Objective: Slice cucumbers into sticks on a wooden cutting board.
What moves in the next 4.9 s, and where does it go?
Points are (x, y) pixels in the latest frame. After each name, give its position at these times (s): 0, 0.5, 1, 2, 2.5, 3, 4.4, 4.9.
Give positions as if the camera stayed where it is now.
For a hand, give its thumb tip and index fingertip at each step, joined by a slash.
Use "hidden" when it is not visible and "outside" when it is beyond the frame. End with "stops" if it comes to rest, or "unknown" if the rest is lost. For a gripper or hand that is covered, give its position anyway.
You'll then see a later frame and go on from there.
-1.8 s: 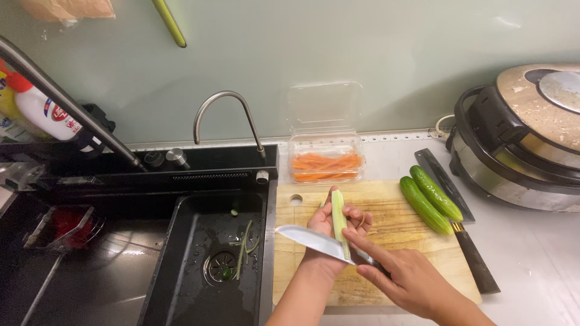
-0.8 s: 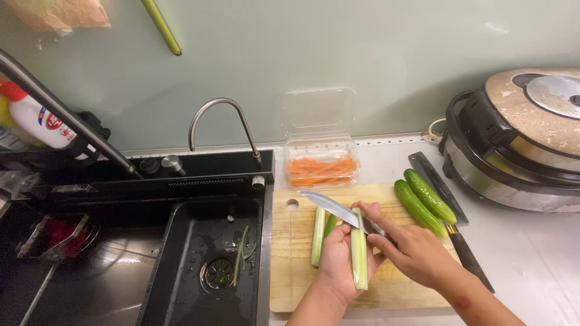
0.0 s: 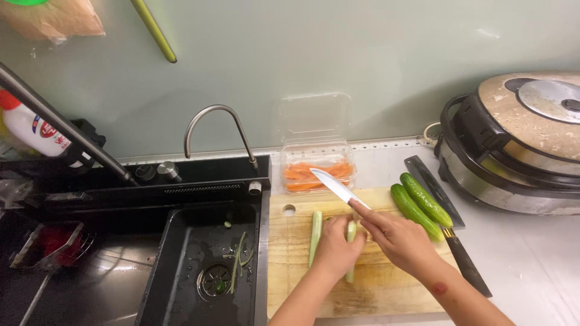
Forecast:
kitchen knife with pointed steel blade: (353, 200) (410, 206) (413, 254) (425, 249) (426, 259) (441, 257) (449, 245) (440, 243)
whole green cucumber: (415, 214) (409, 207) (383, 237) (387, 238) (386, 245) (401, 248) (368, 231) (368, 231)
pale cucumber stick: (351, 250) (362, 237) stops
cucumber end pieces: hidden hidden hidden hidden (442, 233) (442, 233) (442, 233) (425, 233)
left hand: (358, 229)/(354, 213) (248, 230)/(242, 221) (386, 223)/(380, 224) (385, 254)/(378, 228) (391, 241)/(363, 212) (387, 257)/(402, 231) (398, 235)/(404, 203) (403, 214)/(420, 212)
right hand: (364, 225)/(352, 198) (411, 230)/(424, 186) (397, 243)/(404, 226) (434, 268)/(435, 257) (440, 280)/(442, 271) (445, 270)/(430, 234) (451, 256)/(449, 238) (442, 253)/(434, 213)

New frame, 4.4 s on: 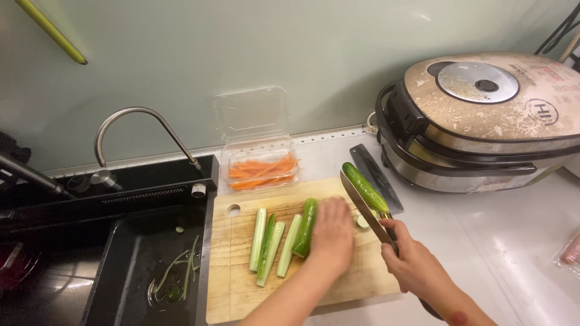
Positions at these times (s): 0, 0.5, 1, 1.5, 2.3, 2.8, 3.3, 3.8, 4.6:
kitchen knife with pointed steel blade: (381, 234) (371, 233) (331, 218) (338, 223) (367, 235) (351, 245) (343, 239) (345, 245) (407, 305)
whole green cucumber: (305, 228) (305, 228) (307, 230) (316, 230) (333, 227) (333, 227) (333, 225) (333, 223) hidden
cucumber end pieces: (362, 222) (349, 227) (189, 232) (185, 257) (180, 292) stops
left hand: (340, 228)/(342, 196) (343, 207)/(358, 204) (186, 217)/(199, 220) (218, 228)/(210, 208) (343, 257)/(328, 221) (341, 256)/(325, 209) (341, 257)/(325, 208) (339, 257)/(326, 208) (321, 262)/(309, 207)
right hand: (381, 245)/(382, 227) (370, 243)/(366, 205) (305, 234)/(336, 202) (312, 234)/(338, 209) (364, 242)/(367, 222) (348, 257)/(350, 221) (346, 252)/(344, 219) (345, 249)/(333, 216) (440, 308)/(411, 265)

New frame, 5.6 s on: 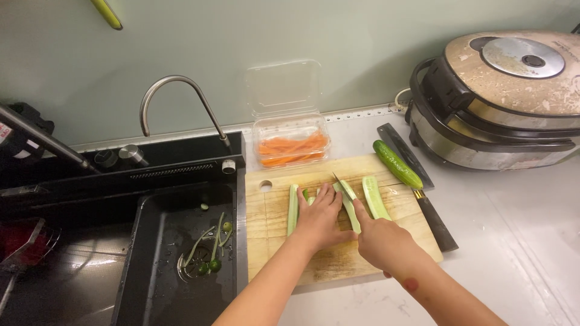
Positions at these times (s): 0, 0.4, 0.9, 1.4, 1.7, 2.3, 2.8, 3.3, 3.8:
kitchen knife with pointed steel blade: (361, 210) (375, 227) (406, 275) (418, 225) (399, 221) (395, 219) (425, 251) (479, 274) (378, 200)
left hand: (354, 242)/(336, 192) (357, 238)/(336, 191) (357, 236)/(336, 191) (385, 242)/(359, 187) (386, 239)/(362, 186) (384, 238)/(364, 189) (383, 240)/(364, 192) (376, 232)/(353, 185) (320, 213)/(322, 197)
right hand: (361, 234)/(358, 200) (386, 245)/(373, 212) (455, 285)/(424, 245) (418, 230)/(408, 197) (402, 231)/(395, 200) (399, 224)/(391, 194) (436, 257)/(410, 220) (488, 288)/(446, 247) (373, 223)/(383, 177)

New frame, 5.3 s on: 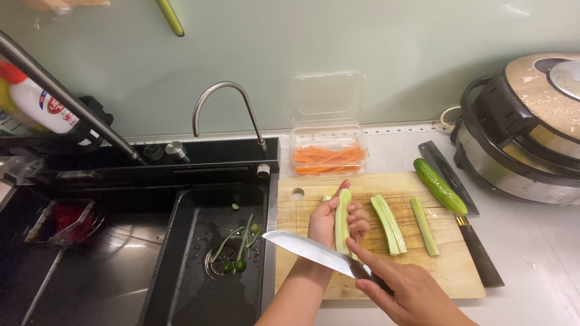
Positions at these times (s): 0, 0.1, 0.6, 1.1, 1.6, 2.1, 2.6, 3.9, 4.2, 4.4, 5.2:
kitchen knife with pointed steel blade: (343, 264) (343, 261) (346, 244) (360, 221) (364, 206) (396, 204) (393, 213) (349, 254) (347, 246) (349, 243) (364, 218)
cucumber quarter spear: (343, 224) (344, 224) (350, 231) (361, 245) (363, 248) (361, 238) (371, 231) stops
cucumber quarter spear: (385, 225) (385, 225) (385, 225) (385, 225) (385, 225) (385, 225) (383, 213) (347, 215) (348, 215) (351, 220) (366, 238)
left hand: (339, 198)/(347, 180) (340, 198)/(347, 182) (345, 206)/(353, 188) (352, 209)/(368, 196) (378, 240)/(378, 213) (353, 198)/(355, 196) (249, 204)/(249, 203) (340, 189)/(348, 179) (337, 188)/(349, 173) (342, 191)/(354, 176) (355, 204)/(371, 193)
right hand: (359, 286)/(348, 236) (360, 283)/(350, 235) (367, 268)/(355, 225) (379, 243)/(368, 200) (378, 228)/(364, 197) (386, 225)/(401, 185) (397, 232)/(407, 198) (367, 272)/(351, 226) (367, 268)/(353, 226) (371, 264)/(358, 224) (383, 240)/(370, 203)

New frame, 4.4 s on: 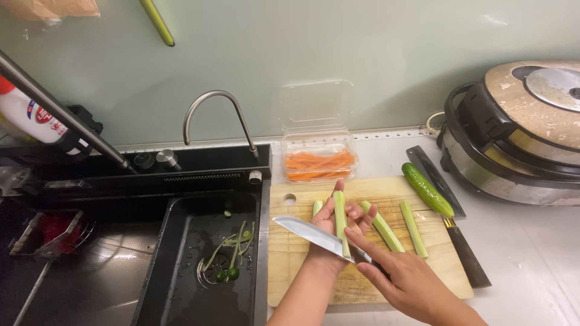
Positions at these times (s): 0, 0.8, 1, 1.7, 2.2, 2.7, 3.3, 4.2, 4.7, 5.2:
kitchen knife with pointed steel blade: (340, 248) (354, 222) (358, 218) (386, 199) (388, 219) (364, 221) (336, 266) (341, 252) (353, 229) (365, 215)
cucumber quarter spear: (342, 225) (357, 242) (362, 248) (340, 252) (336, 242) stops
cucumber quarter spear: (384, 228) (384, 228) (384, 228) (384, 228) (385, 222) (347, 238) (328, 226) (341, 229) (358, 240) (371, 245)
left hand: (332, 197)/(343, 182) (345, 209)/(360, 197) (348, 216)/(367, 199) (343, 207)/(342, 198) (269, 227)/(255, 210) (344, 195)/(342, 176) (331, 195)/(339, 181) (335, 200)/(342, 188) (345, 206)/(360, 194) (367, 231)/(376, 203)
right hand: (361, 268)/(348, 229) (372, 244)/(360, 207) (375, 235)/(363, 199) (380, 219)/(390, 190) (385, 240)/(398, 204) (367, 244)/(366, 213) (354, 286)/(342, 235) (360, 272)/(349, 229) (372, 252)/(360, 208) (380, 236)/(368, 198)

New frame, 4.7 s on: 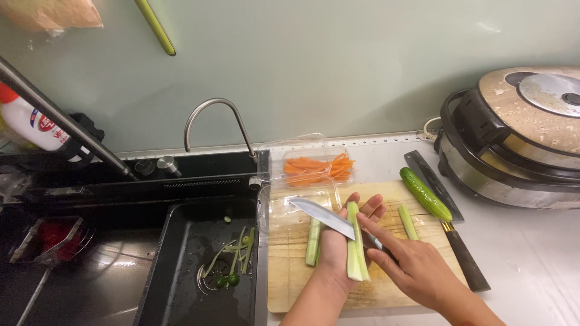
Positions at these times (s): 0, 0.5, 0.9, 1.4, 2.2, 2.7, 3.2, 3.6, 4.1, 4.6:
kitchen knife with pointed steel blade: (352, 232) (363, 217) (377, 204) (406, 218) (359, 220) (345, 273) (343, 259) (351, 248) (365, 229) (383, 213)
cucumber quarter spear: (354, 242) (366, 248) (356, 237) (355, 261) stops
cucumber quarter spear: (409, 225) (409, 225) (411, 227) (412, 229) (348, 234) (339, 229) (346, 232) (357, 241) (371, 253) (383, 252)
left hand: (343, 209)/(357, 197) (365, 233)/(374, 205) (365, 234)/(362, 209) (264, 215)/(264, 209) (335, 201)/(339, 184) (335, 202)/(338, 187) (336, 202)/(347, 187) (348, 211)/(357, 195) (357, 216)/(374, 202) (389, 232)/(381, 213)
right hand: (371, 254)/(358, 211) (378, 238)/(366, 200) (385, 227)/(380, 197) (406, 240)/(423, 205) (370, 240)/(371, 211) (364, 293)/(347, 243) (364, 283)/(351, 238) (366, 270)/(357, 225) (378, 249)/(373, 205) (398, 233)/(388, 203)

